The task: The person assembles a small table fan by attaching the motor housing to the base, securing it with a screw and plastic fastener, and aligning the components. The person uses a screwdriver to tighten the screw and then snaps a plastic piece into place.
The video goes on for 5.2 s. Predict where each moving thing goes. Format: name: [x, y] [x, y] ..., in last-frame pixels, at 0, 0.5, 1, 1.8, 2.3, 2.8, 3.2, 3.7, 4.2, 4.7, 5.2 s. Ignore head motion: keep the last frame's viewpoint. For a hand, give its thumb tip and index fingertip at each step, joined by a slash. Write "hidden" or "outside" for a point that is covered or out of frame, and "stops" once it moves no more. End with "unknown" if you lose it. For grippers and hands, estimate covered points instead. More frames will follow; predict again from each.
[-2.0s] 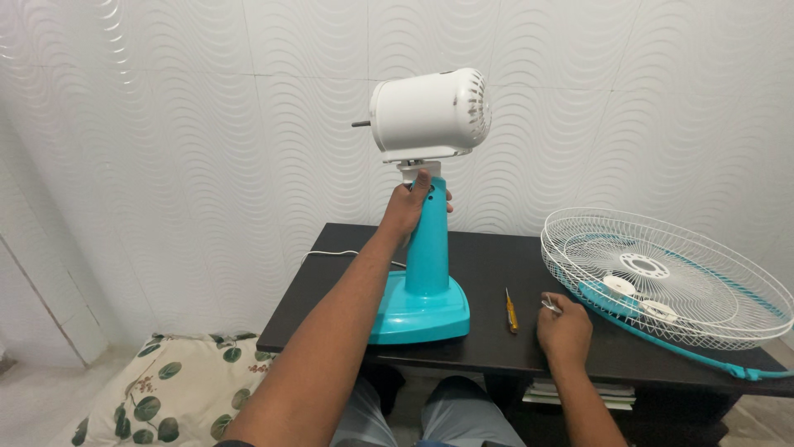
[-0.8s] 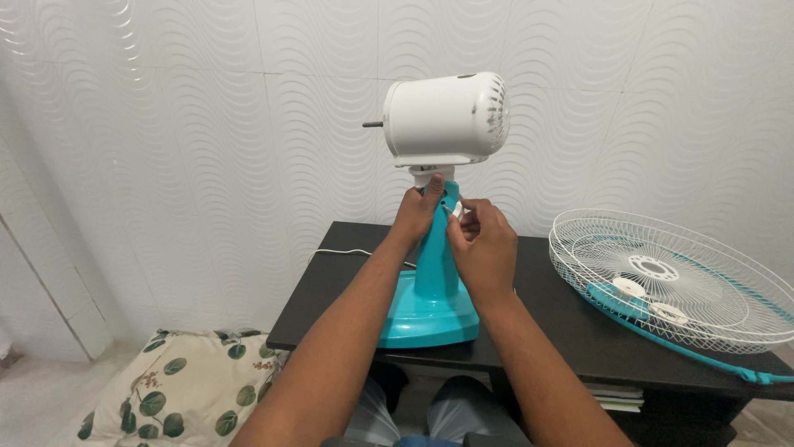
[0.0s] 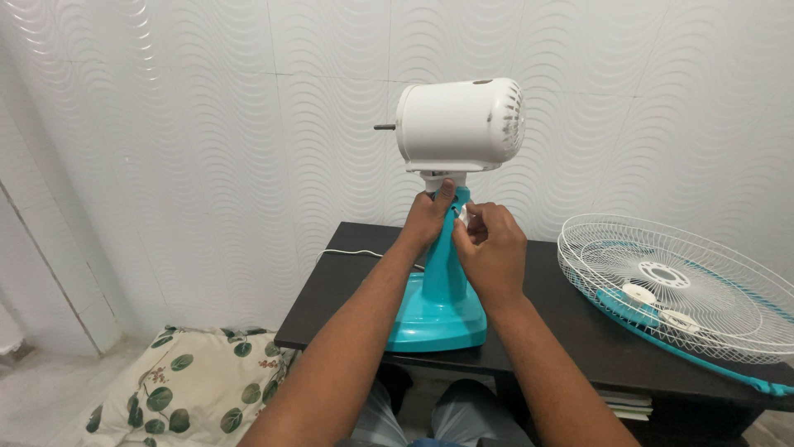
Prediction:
right hand: [457, 220]/[467, 210] [449, 218]/[459, 203] [452, 215]/[462, 207] [461, 218]/[468, 195] [463, 217]/[468, 225] [459, 219]/[461, 201] [456, 212]/[442, 230] [457, 216]/[469, 225] [461, 220]/[471, 200] [456, 213]/[471, 234] [432, 269]/[461, 240]

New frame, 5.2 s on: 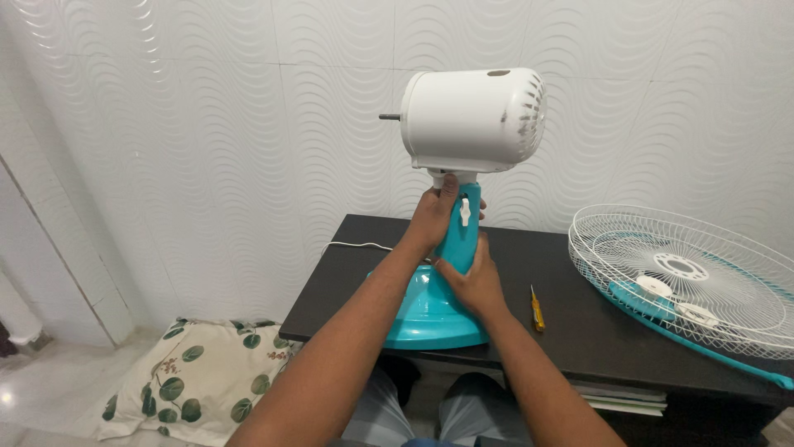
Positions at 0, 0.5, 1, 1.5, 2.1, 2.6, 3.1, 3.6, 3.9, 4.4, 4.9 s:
left hand: [449, 174]/[473, 198] [475, 211]/[460, 191] [449, 215]/[473, 200] [476, 214]/[445, 209] [461, 196]/[441, 222] [466, 216]/[466, 204] [477, 210]/[449, 230] [446, 205]/[443, 186] [468, 203]/[438, 225] [461, 212]/[439, 207] [453, 216]/[457, 194]
right hand: [438, 261]/[467, 232] [436, 262]/[466, 228] [426, 267]/[456, 237] [431, 261]/[480, 216] [435, 222]/[471, 210] [446, 215]/[471, 207] [438, 222]/[468, 216] [433, 226]/[471, 210] [438, 223]/[467, 209] [428, 228]/[455, 212] [430, 216]/[462, 201]

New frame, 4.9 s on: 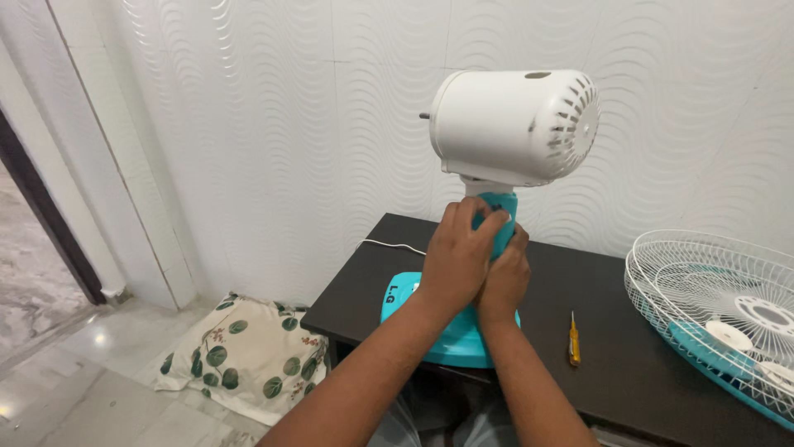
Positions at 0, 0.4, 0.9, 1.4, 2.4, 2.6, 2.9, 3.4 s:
left hand: [497, 236]/[504, 212] [495, 237]/[479, 217] [522, 225]/[489, 238] [525, 242]/[516, 226] [527, 219]/[521, 251] [519, 217]/[524, 254] [519, 209]/[525, 241] [521, 218]/[505, 259]
right hand: [474, 232]/[512, 218] [461, 244]/[511, 227] [480, 240]/[520, 223] [473, 249]/[506, 229] [505, 245]/[510, 226] [479, 244]/[511, 225] [506, 241]/[506, 232] [474, 244]/[518, 224]

